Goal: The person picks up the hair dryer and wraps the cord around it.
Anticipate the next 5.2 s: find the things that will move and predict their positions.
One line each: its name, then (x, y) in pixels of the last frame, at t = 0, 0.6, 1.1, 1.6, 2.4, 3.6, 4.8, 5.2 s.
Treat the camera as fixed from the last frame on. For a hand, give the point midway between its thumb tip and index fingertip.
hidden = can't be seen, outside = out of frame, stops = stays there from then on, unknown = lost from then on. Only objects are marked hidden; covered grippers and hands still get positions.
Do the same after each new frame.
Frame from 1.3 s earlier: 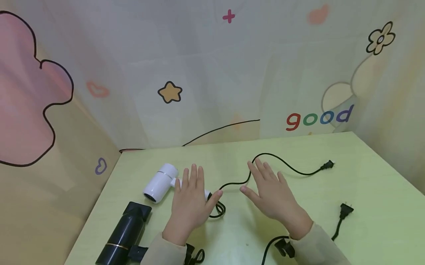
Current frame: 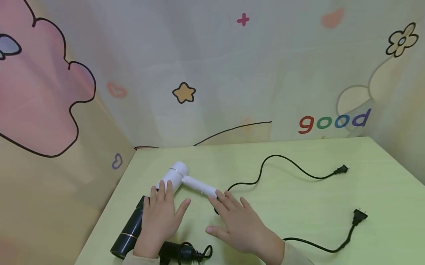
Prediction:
black hair dryer with cord: (133, 236) (133, 236) (143, 247) (144, 247) (149, 238) (219, 192) (211, 170) (215, 172)
left hand: (184, 186) (160, 199) (151, 206) (147, 214) (147, 212) (198, 174) (193, 161) (195, 161)
right hand: (211, 207) (210, 245) (220, 257) unknown

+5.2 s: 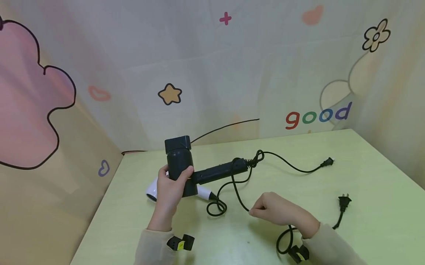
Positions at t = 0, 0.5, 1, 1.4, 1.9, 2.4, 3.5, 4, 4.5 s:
black hair dryer with cord: (197, 177) (199, 184) (198, 190) (200, 197) (203, 197) (203, 194) (197, 184) stops
left hand: (185, 163) (189, 167) (189, 170) (195, 173) (199, 175) (197, 172) (185, 166) stops
right hand: (256, 211) (257, 191) (264, 172) (262, 162) (258, 162) (254, 175) (243, 206) (244, 205) (246, 197)

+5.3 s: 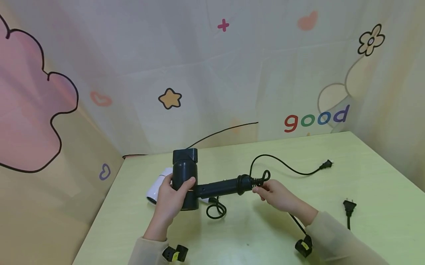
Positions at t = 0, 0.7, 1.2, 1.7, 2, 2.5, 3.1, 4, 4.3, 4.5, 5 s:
black hair dryer with cord: (200, 191) (202, 198) (205, 201) (205, 200) (204, 199) (201, 195) (198, 192) (192, 188) (193, 189) stops
left hand: (190, 172) (196, 174) (199, 176) (197, 175) (196, 175) (191, 173) (186, 172) (178, 170) (179, 171) (179, 172) (182, 173)
right hand: (254, 188) (255, 178) (253, 176) (250, 182) (247, 185) (248, 191) (244, 208) (249, 223) (246, 217) (247, 212) (252, 206)

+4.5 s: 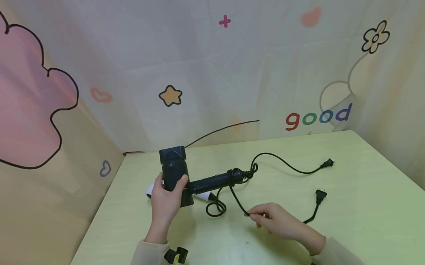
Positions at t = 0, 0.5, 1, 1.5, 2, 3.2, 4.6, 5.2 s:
black hair dryer with cord: (193, 188) (195, 189) (197, 192) (200, 197) (203, 204) (202, 204) (190, 185) (189, 183)
left hand: (179, 169) (182, 171) (186, 172) (190, 174) (195, 178) (195, 176) (176, 166) (173, 167)
right hand: (247, 210) (252, 205) (258, 194) (262, 185) (261, 176) (251, 181) (238, 202) (239, 196)

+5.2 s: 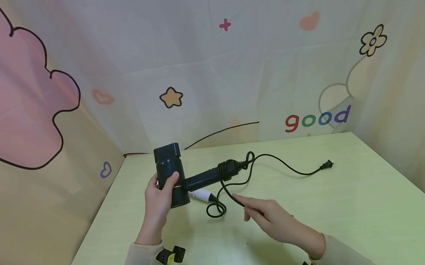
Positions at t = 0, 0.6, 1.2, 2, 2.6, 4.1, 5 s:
black hair dryer with cord: (189, 184) (189, 186) (196, 195) (201, 204) (205, 206) (196, 194) (193, 190)
left hand: (174, 168) (174, 170) (186, 174) (196, 178) (199, 178) (184, 171) (180, 168)
right hand: (239, 197) (249, 196) (258, 186) (256, 177) (253, 178) (244, 204) (237, 217)

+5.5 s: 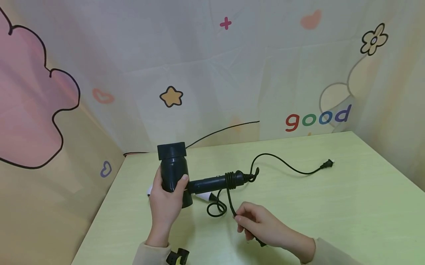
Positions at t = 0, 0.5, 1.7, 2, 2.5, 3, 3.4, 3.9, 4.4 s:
black hair dryer with cord: (193, 187) (195, 187) (203, 197) (204, 203) (204, 207) (204, 208) (205, 208) (203, 203) (202, 200)
left hand: (181, 166) (183, 166) (193, 171) (197, 175) (199, 178) (201, 178) (202, 177) (197, 174) (194, 172)
right hand: (236, 215) (238, 210) (249, 199) (251, 200) (249, 197) (248, 192) (251, 196) (239, 200) (231, 209)

